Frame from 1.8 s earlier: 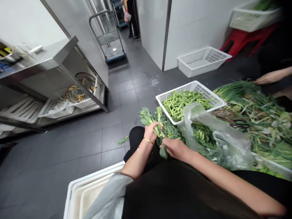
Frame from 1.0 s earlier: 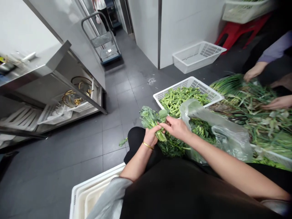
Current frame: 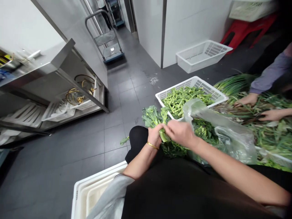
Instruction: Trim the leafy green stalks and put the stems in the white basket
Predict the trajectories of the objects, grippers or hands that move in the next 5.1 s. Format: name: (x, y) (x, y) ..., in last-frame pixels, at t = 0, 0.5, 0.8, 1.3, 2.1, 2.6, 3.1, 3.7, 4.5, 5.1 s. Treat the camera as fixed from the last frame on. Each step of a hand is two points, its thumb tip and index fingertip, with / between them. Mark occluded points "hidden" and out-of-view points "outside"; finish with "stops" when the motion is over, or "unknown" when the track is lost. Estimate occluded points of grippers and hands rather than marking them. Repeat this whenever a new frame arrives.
bunch of leafy green stalks: (158, 122) (158, 122) (161, 123) (161, 122) (163, 123) (161, 123) (174, 89) (168, 125) (160, 119) (156, 118)
left hand: (164, 124)/(162, 125) (163, 124)/(163, 126) (168, 127)/(166, 127) (169, 128)/(166, 127) (169, 125)/(169, 128) (163, 123)/(166, 127) (180, 94)/(177, 95) (173, 132)/(174, 126) (166, 124)/(165, 124) (162, 126)/(164, 129)
right hand: (166, 127)/(171, 133) (168, 136)/(168, 138) (172, 120)/(176, 125) (170, 118)/(175, 124) (169, 120)/(176, 125) (169, 130)/(171, 129) (184, 140)/(188, 146) (169, 130)/(174, 132) (169, 139)/(169, 140) (170, 140)/(169, 132)

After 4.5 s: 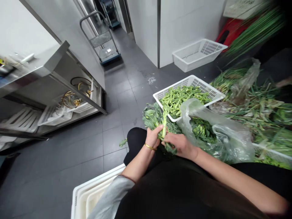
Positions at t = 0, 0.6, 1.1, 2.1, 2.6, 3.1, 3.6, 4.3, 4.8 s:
bunch of leafy green stalks: (157, 120) (154, 120) (153, 121) (157, 124) (167, 118) (161, 121) (165, 122) (152, 120) (157, 122)
trimmed green stem: (164, 123) (162, 124) (168, 121) (187, 98) hidden hidden hidden hidden hidden
left hand: (164, 125)/(162, 125) (159, 128)/(161, 131) (166, 128)/(163, 126) (160, 126)/(161, 125) (171, 123)/(170, 126) (169, 129)/(168, 130) (171, 129)/(165, 127) unknown
right hand: (166, 141)/(167, 142) (168, 142)/(166, 134) (167, 115)/(171, 120) (189, 95)/(188, 102) (169, 122)/(174, 128) (170, 122)/(172, 125) (167, 120)/(174, 128) (161, 138)/(163, 137) (159, 128)/(162, 132)

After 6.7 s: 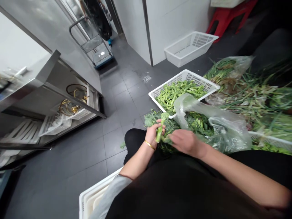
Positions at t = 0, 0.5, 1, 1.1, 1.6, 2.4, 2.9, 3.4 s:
bunch of leafy green stalks: (168, 99) (175, 83) (164, 110) (153, 113) (150, 119) (159, 122) (161, 128) (162, 114)
right hand: (174, 138)/(178, 141) (269, 130)/(280, 133) (165, 117)/(164, 118) (161, 125)/(160, 124) (157, 134)/(160, 136) (157, 125)/(165, 129) (165, 135)/(163, 136) (163, 119)/(165, 122)

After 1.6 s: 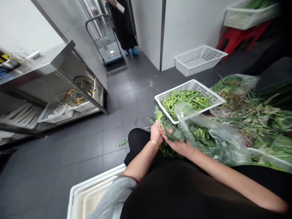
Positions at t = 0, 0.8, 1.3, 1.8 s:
bunch of leafy green stalks: (159, 119) (168, 123) (169, 129) (172, 116)
left hand: (157, 118)/(161, 125) (167, 125)/(167, 134) (165, 124)/(163, 131) (170, 119)/(169, 125)
right hand: (164, 134)/(167, 136) (165, 125)/(172, 131) (172, 136)/(169, 137) (172, 120)/(173, 124)

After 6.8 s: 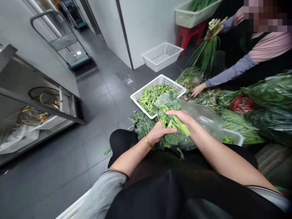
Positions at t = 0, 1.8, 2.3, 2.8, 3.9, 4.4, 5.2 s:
bunch of leafy green stalks: (171, 117) (141, 135) (136, 133) (129, 134) (131, 133) (132, 131) (137, 128)
left hand: (177, 130)/(177, 120) (140, 136)/(147, 129) (135, 136)/(143, 130) (128, 133)/(136, 133) (130, 131)/(135, 135) (133, 130)/(136, 134) (138, 129)/(141, 128)
right hand: (166, 113)/(166, 115) (151, 129)/(154, 129) (138, 117)/(138, 111) (142, 127)/(142, 127) (140, 128)/(141, 128) (139, 130)/(144, 135) (143, 123)/(146, 125)

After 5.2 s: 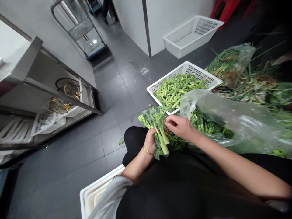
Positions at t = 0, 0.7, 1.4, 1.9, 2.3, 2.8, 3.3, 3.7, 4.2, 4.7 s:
bunch of leafy green stalks: (158, 128) (161, 122) (159, 129) (160, 130) (157, 131) (149, 125) (151, 127) (155, 130) (159, 131) (157, 127)
left hand: (159, 129)/(163, 128) (162, 123)/(161, 120) (167, 132)/(164, 125) (168, 136)/(163, 131) (162, 130)/(160, 130) (154, 126)/(157, 126) (159, 129)/(159, 127) (163, 132)/(161, 129) (164, 131)/(163, 129) (166, 132)/(162, 129)
right hand: (166, 123)/(170, 125) (163, 126)/(169, 123) (163, 122)/(166, 121) (164, 127)/(170, 128) (169, 143)/(165, 143) (173, 145)/(170, 143) (162, 146)/(164, 149) (163, 125)/(171, 129) (164, 138)/(169, 141) (168, 123)/(173, 127)

